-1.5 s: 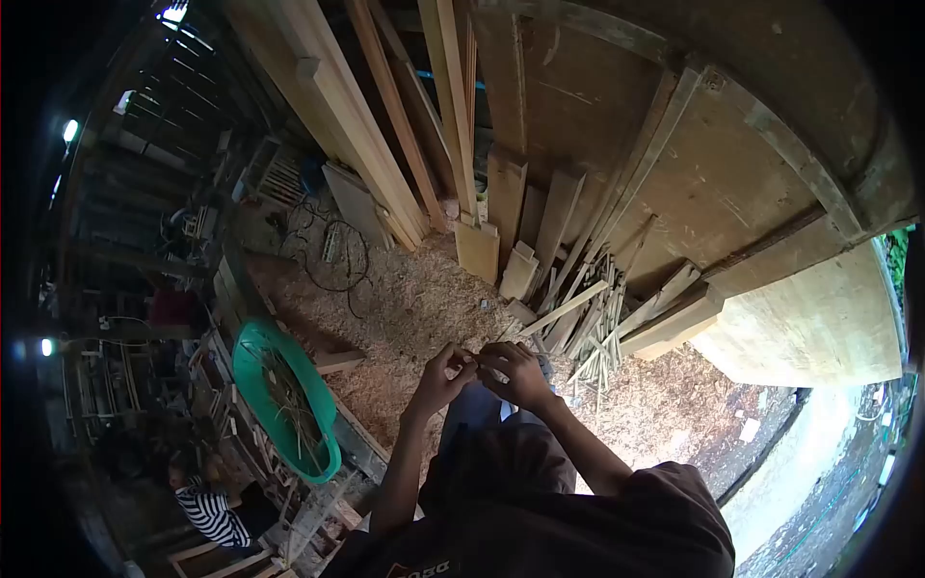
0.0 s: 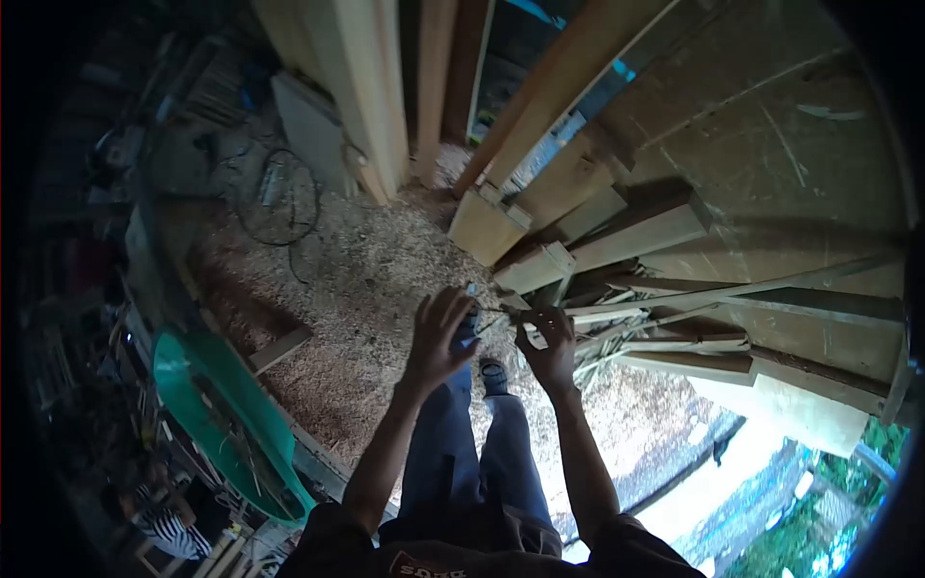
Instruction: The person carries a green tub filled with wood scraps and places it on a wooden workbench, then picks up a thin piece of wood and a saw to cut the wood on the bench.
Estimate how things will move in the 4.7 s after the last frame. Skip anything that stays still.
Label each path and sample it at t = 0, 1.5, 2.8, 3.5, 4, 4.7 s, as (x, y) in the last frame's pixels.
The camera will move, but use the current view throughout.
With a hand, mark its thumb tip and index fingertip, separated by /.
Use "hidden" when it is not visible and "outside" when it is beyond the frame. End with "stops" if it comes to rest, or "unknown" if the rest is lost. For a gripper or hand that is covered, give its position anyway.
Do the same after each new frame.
green tub of wood scraps: (228, 426) (228, 426) (237, 468) outside outside outside
left hand: (477, 337)/(470, 294) (280, 479)/(265, 475) (266, 479)/(255, 481) outside outside outside
right hand: (520, 331)/(522, 314) (249, 460)/(233, 458) (208, 414)/(205, 429) outside outside outside

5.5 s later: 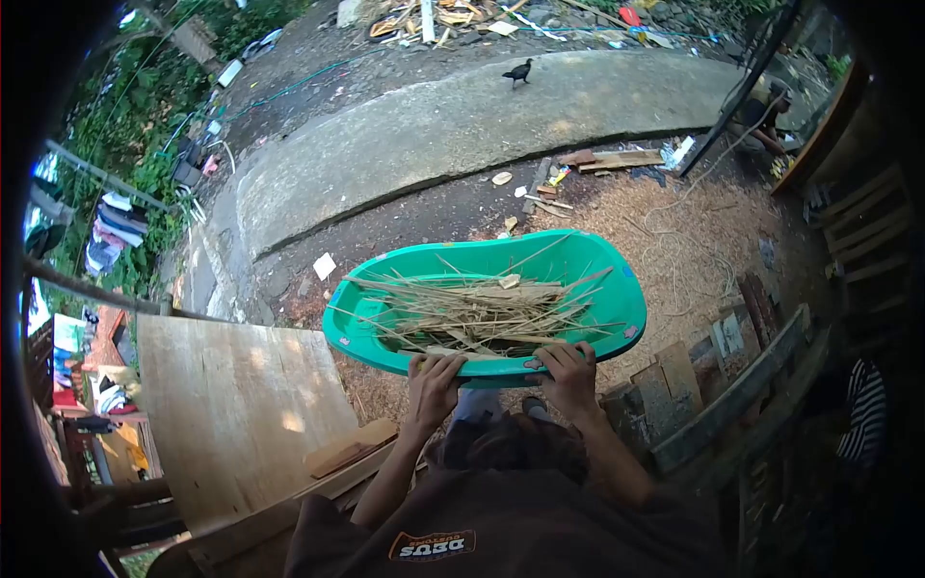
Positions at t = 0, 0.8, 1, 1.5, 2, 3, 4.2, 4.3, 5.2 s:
green tub of wood scraps: (484, 306) (728, 405) (739, 434) (736, 443) (722, 440) (696, 547) outside stops
left hand: (459, 378)/(464, 357) (692, 423)/(705, 423) (701, 452)/(712, 451) (686, 460)/(698, 456) (673, 435)/(691, 431) (661, 551)/(667, 554) outside (662, 573)/(676, 566) (634, 356)/(645, 344)
right hand: (530, 381)/(536, 358) (690, 466)/(710, 465) (693, 489)/(709, 489) (684, 497)/(698, 496) (677, 492)/(690, 492) outside outside outside (653, 399)/(669, 396)

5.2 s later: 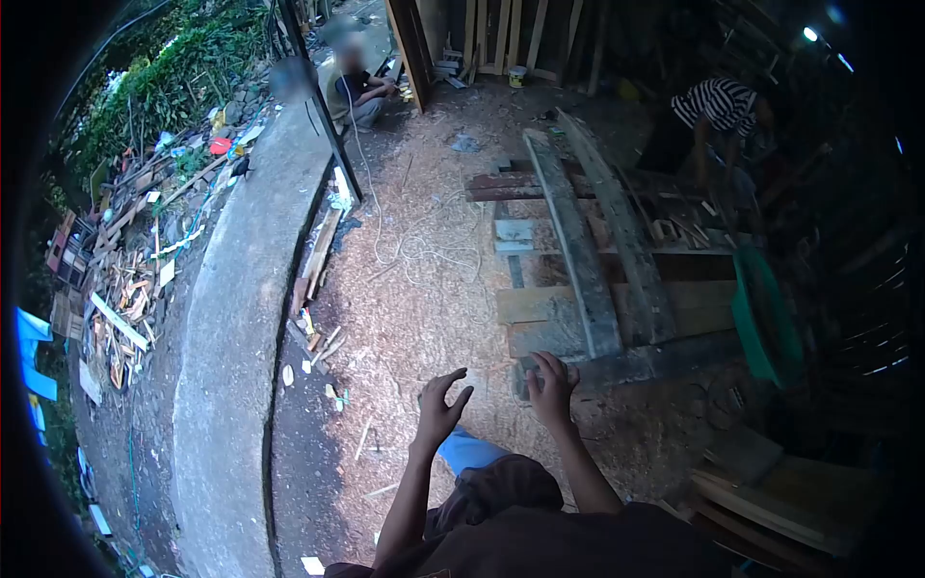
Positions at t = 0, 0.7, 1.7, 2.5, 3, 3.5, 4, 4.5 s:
left hand: (472, 390)/(465, 372) (384, 219)/(387, 213) (446, 78)/(450, 78) (485, 47)/(491, 47) (531, 53)/(537, 58) (557, 66)/(560, 73) (589, 76)/(590, 83) (617, 124)/(620, 132)
right hand: (528, 374)/(533, 355) (424, 217)/(430, 204) (472, 77)/(478, 73) (500, 48)/(507, 46) (532, 59)/(539, 60) (553, 67)/(558, 69) (577, 71)/(579, 73) (608, 110)/(612, 114)

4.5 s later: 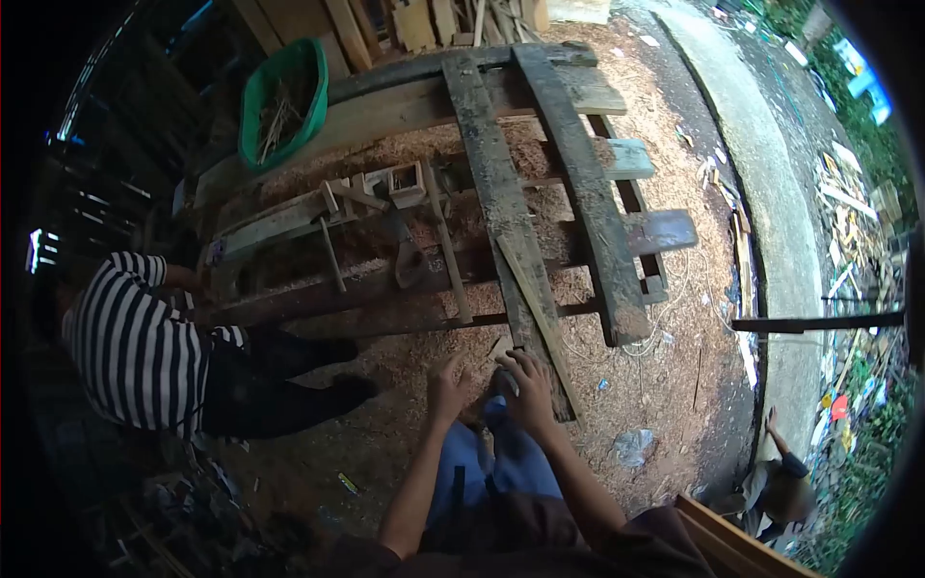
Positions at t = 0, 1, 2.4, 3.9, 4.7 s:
thin wooden strip: (538, 325) (538, 325) (673, 283) (632, 24) (517, 19)
hand saw: (403, 249) (422, 274) (700, 332) (660, 44) (528, 14)
left hand: (471, 370)/(464, 352) (423, 328)/(417, 310) (675, 379)/(668, 352) (686, 46)/(672, 39) (581, 5)/(570, 10)
right hand: (504, 382)/(501, 361) (428, 299)/(437, 288) (749, 394)/(760, 379) (707, 25)/(701, 20) outside

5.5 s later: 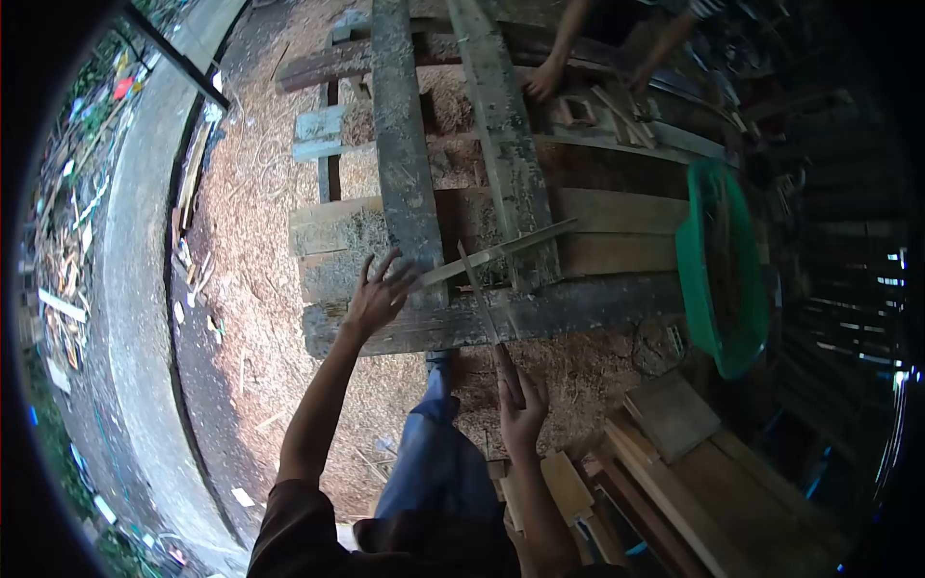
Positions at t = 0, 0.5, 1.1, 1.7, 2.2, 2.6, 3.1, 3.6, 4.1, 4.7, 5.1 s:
hand saw: (494, 329) (501, 298) (500, 274) (490, 271) (515, 271) (495, 280) (487, 276) (486, 281) (519, 237) (524, 178) (527, 189)
left hand: (404, 296)/(420, 277) (462, 273)/(469, 253) (406, 233)/(400, 216) (425, 228)/(420, 206) (462, 245)/(454, 245) (454, 237)/(443, 212) (457, 234)/(443, 205) (451, 233)/(439, 200) (457, 236)/(442, 203) stops
right hand: (502, 382)/(513, 365) (511, 332)/(519, 318) (517, 321)/(523, 303) (498, 321)/(508, 304) (523, 324)/(533, 308) (504, 327)/(514, 306) (498, 320)/(505, 304) (491, 331)/(502, 302) (528, 276)/(537, 254) (515, 244)/(520, 224) (508, 275)/(506, 252)

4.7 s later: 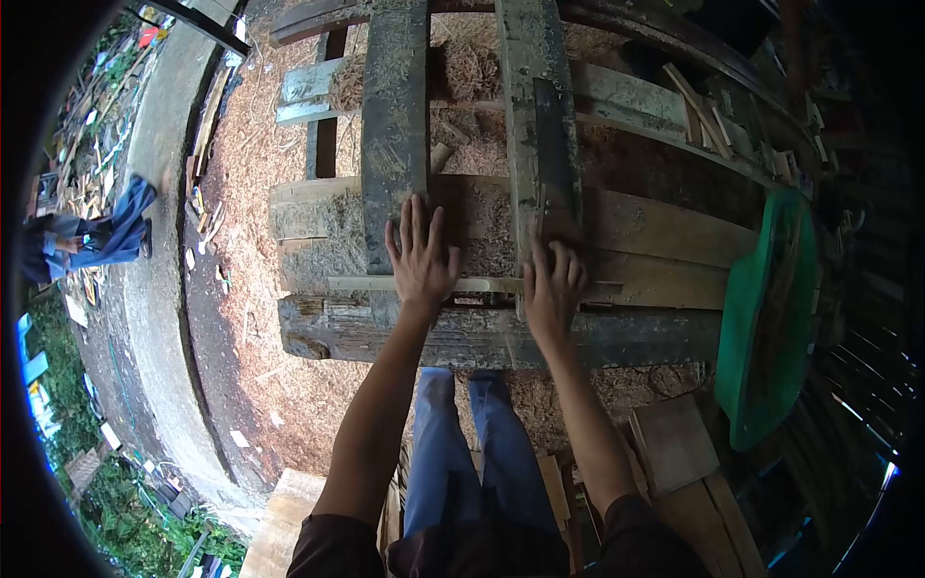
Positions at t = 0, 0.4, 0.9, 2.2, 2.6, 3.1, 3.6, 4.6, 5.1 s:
thin wooden strip: (477, 285) (479, 285) (476, 298) (464, 315) (459, 319) (475, 315) (481, 296) (482, 294) (479, 286)
hand saw: (555, 173) (557, 189) (557, 189) (557, 189) (557, 189) (557, 189) (557, 189) (494, 314) (479, 325)
left hand: (450, 247)/(437, 208) (452, 248)/(437, 209) (436, 256)/(422, 217) (446, 312)/(446, 286) (438, 321)/(441, 315) (464, 315)/(464, 304) (460, 253)/(438, 218) (451, 238)/(434, 196) (455, 247)/(441, 210)
right hand: (525, 267)/(536, 241) (510, 302)/(512, 275) (582, 310)/(600, 290) (566, 332)/(577, 333) (561, 330)/(564, 334) (498, 324)/(503, 313) (509, 307)/(505, 291) (483, 385)/(496, 385) (467, 383)/(471, 395)

